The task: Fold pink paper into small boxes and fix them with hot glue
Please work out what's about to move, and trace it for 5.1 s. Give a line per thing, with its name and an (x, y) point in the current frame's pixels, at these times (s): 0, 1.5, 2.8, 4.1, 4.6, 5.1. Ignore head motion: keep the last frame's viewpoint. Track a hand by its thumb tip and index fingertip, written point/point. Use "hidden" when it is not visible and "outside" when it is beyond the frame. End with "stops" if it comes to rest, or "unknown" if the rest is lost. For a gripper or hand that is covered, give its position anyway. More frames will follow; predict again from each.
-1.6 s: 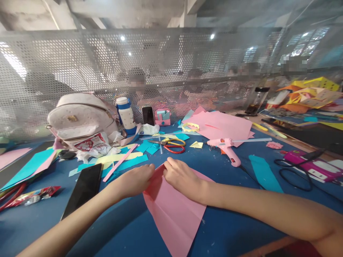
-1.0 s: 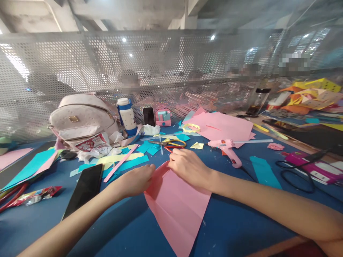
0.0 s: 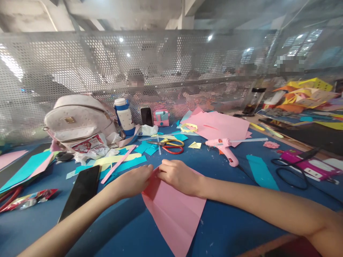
pink folded paper sheet: (174, 204) (169, 183) (160, 196) (168, 160) (170, 143) (166, 155)
left hand: (148, 176)/(149, 181) (154, 156)/(154, 160) (136, 146)/(147, 147) (151, 163)/(159, 152) (155, 152)/(157, 145) (156, 156)/(154, 156)
right hand: (162, 174)/(163, 178) (169, 157)/(162, 154) (163, 159)/(164, 151) unknown

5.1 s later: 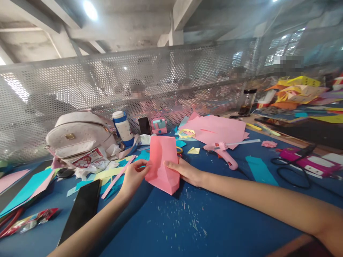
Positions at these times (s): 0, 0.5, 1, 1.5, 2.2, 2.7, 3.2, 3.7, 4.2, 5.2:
pink folded paper sheet: (163, 164) (165, 166) (163, 167) (164, 168) (168, 167) (170, 172) (171, 169) (175, 172) stops
left hand: (154, 166)/(152, 166) (153, 170)/(155, 169) (151, 172)/(152, 172) (154, 172)/(153, 169) (159, 167)/(158, 168) (162, 172)/(162, 168) (161, 172)/(164, 172) (162, 174)/(165, 174) (161, 175)/(165, 177) (160, 173)/(166, 177)
right hand: (164, 163)/(160, 160) (164, 162)/(160, 160) (163, 164)/(158, 162) (164, 162)/(158, 162) (173, 150)/(160, 157) unknown

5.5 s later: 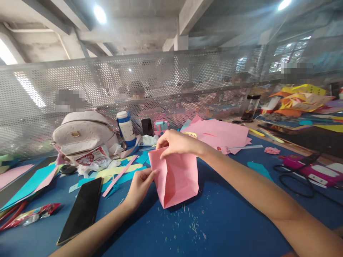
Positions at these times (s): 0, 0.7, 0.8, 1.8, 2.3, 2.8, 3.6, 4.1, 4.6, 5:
pink folded paper sheet: (175, 177) (174, 181) (175, 178) (170, 169) (167, 176) (163, 176) (161, 167) (159, 157) (164, 163) (163, 163)
left hand: (159, 170)/(162, 180) (158, 168)/(154, 182) (160, 170)/(157, 183) (161, 171)/(165, 171) (162, 170)/(164, 174) (156, 173)/(160, 173) (152, 162)/(162, 158) (149, 160)/(153, 150) (147, 165)/(154, 154) (149, 168)/(155, 156)
right hand: (160, 158)/(159, 155) (151, 160)/(151, 161) (152, 157)/(153, 158) (164, 159)/(164, 163) (158, 165)/(159, 169) (152, 168)/(153, 171) (150, 165)/(153, 163) (151, 151)/(154, 152) (151, 155)/(152, 154) (153, 156)/(141, 137)

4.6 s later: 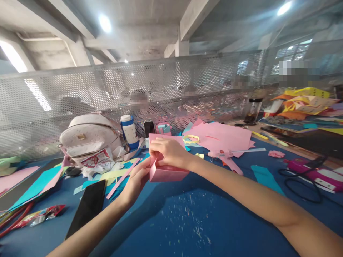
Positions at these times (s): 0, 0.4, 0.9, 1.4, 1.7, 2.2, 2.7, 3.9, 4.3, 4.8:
pink folded paper sheet: (167, 166) (167, 165) (167, 165) (163, 161) (159, 163) (158, 163) (160, 162) (156, 157) (159, 160) (160, 161)
left hand: (151, 168)/(158, 157) (153, 171)/(158, 159) (164, 178)/(162, 154) (160, 173)/(159, 156) (158, 169)/(156, 156) (154, 162)/(155, 153) (151, 159)/(156, 151) (153, 166)/(151, 152) (156, 168)/(155, 155) (156, 168)/(155, 156)
right hand: (155, 158)/(156, 157) (156, 159)/(145, 140) (156, 158)/(145, 133) (157, 156)/(149, 140) (155, 155)/(156, 154) (154, 150)/(157, 153) (154, 148)/(157, 151) (155, 148)/(154, 149) (155, 150)/(148, 155) (153, 153)/(151, 156)

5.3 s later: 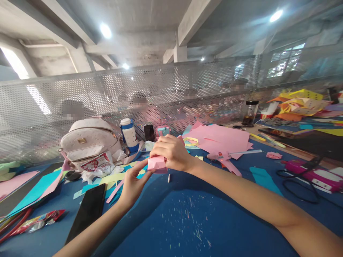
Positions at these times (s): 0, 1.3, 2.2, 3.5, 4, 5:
pink folded paper sheet: (159, 163) (167, 192) (166, 181) (174, 186) (175, 176) (174, 187)
left hand: (154, 169)/(153, 160) (166, 193)/(167, 177) (159, 188)/(164, 172) (160, 202)/(171, 183) (160, 188)/(168, 182) (166, 191)/(169, 186)
right hand: (153, 154)/(152, 157) (167, 191)/(160, 188) (157, 181)/(152, 187) (154, 195)/(155, 198) (159, 189)/(154, 192) (167, 178)/(150, 163)

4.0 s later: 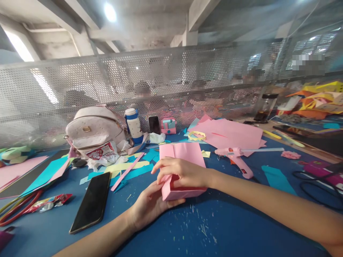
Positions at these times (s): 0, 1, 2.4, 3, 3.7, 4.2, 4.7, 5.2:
pink folded paper sheet: (182, 171) (182, 182) (181, 188) (177, 206) (168, 173) (169, 176) (170, 186) (178, 199)
left hand: (166, 182)/(175, 177) (173, 185)/(175, 181) (160, 189)/(167, 188) (155, 201)/(150, 206) (156, 180)/(154, 182) (159, 179)/(153, 183) (161, 184)/(157, 187) (162, 193)/(163, 198)
right hand: (165, 183)/(160, 186) (174, 172)/(157, 156) (171, 175)/(169, 173) (164, 191)/(163, 197) (185, 140)/(175, 135) (178, 145)/(169, 142) (169, 164)/(158, 159) (169, 186)/(163, 167)

